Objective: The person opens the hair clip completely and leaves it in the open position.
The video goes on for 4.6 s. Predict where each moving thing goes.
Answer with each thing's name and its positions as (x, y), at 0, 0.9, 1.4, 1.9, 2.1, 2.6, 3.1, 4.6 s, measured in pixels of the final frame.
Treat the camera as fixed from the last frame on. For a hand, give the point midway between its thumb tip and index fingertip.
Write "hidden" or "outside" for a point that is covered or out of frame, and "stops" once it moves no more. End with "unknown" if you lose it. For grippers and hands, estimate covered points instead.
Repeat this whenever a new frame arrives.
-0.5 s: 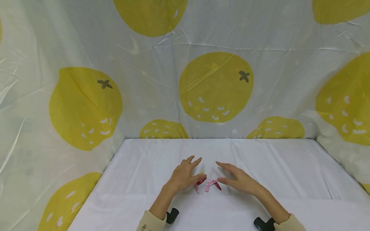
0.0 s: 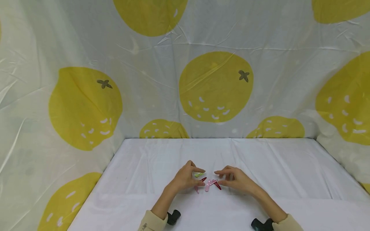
pink snap hair clip: (208, 186) (209, 186) (208, 186) (210, 176) (209, 176) (211, 175) (210, 170) (207, 161)
left hand: (201, 180) (204, 188) (204, 188) (203, 181) (202, 179) (204, 177) (204, 172) (200, 162)
right hand: (213, 179) (208, 185) (208, 185) (210, 178) (210, 177) (211, 175) (212, 170) (209, 163)

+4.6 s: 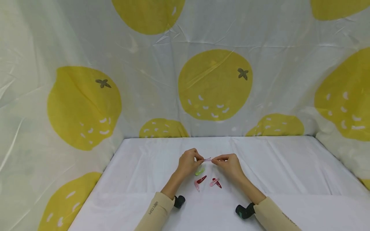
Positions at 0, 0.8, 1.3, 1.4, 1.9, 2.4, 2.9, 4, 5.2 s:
pink snap hair clip: (208, 160) (208, 150) stops
lime green snap hair clip: (199, 172) (199, 172) (199, 172) (199, 172) (199, 172) (200, 172) (202, 172) (208, 165) (208, 164)
left hand: (200, 160) (201, 150) (193, 162) (193, 168) (193, 175) (194, 176) (194, 175) (200, 167) (200, 168)
right hand: (209, 161) (209, 151) (214, 158) (215, 161) (208, 171) (200, 170) (203, 170) (207, 167) (207, 167)

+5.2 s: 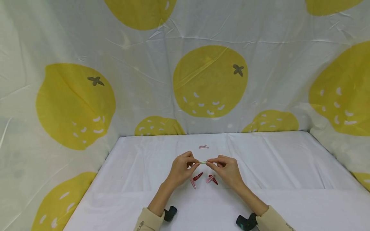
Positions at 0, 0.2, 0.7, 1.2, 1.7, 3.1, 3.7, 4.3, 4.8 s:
lime green snap hair clip: (203, 162) (203, 163) (204, 160) (204, 153) stops
red snap hair clip: (198, 176) (198, 176) (198, 176) (198, 176) (198, 176) (199, 176) (199, 181) (200, 176) (199, 168)
left hand: (196, 166) (195, 166) (196, 162) (196, 153) (196, 151) (192, 180) (193, 180) (193, 176) (191, 170)
right hand: (203, 164) (204, 164) (206, 162) (206, 154) (205, 152) (201, 175) (199, 178) (202, 177) (200, 171)

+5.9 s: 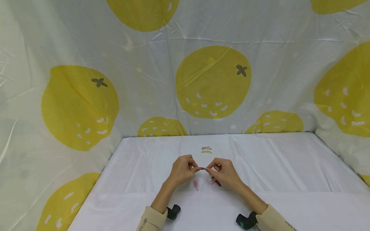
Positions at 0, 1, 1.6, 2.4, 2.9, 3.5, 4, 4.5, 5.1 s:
red snap hair clip: (202, 168) (203, 165) (205, 165) (208, 155) stops
pink snap hair clip: (213, 181) (213, 181) (213, 181) (213, 181) (213, 181) (213, 181) (212, 180) (209, 179) (209, 175)
left hand: (195, 170) (196, 168) (198, 166) (200, 155) (199, 156) (198, 172) (201, 182) (202, 182) (200, 176)
right hand: (203, 171) (203, 168) (206, 168) (208, 157) (209, 156) (215, 172) (213, 180) (211, 180) (210, 176)

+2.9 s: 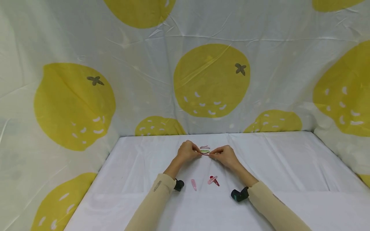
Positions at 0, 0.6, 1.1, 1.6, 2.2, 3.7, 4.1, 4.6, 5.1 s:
pink snap hair clip: (212, 180) (212, 180) (210, 180) (207, 179) (207, 175) (204, 167) (204, 165) (205, 157) (205, 157)
left hand: (197, 155) (196, 172) (200, 182) (201, 183) (198, 176) (197, 169) (196, 168) (196, 158) (197, 158)
right hand: (207, 156) (214, 172) (211, 180) (209, 180) (208, 176) (204, 168) (205, 168) (205, 160) (206, 159)

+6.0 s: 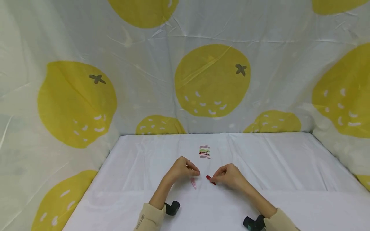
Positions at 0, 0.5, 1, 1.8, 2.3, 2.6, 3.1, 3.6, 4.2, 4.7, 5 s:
red snap hair clip: (210, 180) (210, 179) (207, 178) (206, 170) (206, 169) stops
right hand: (209, 181) (209, 182) (207, 181) (207, 172) stops

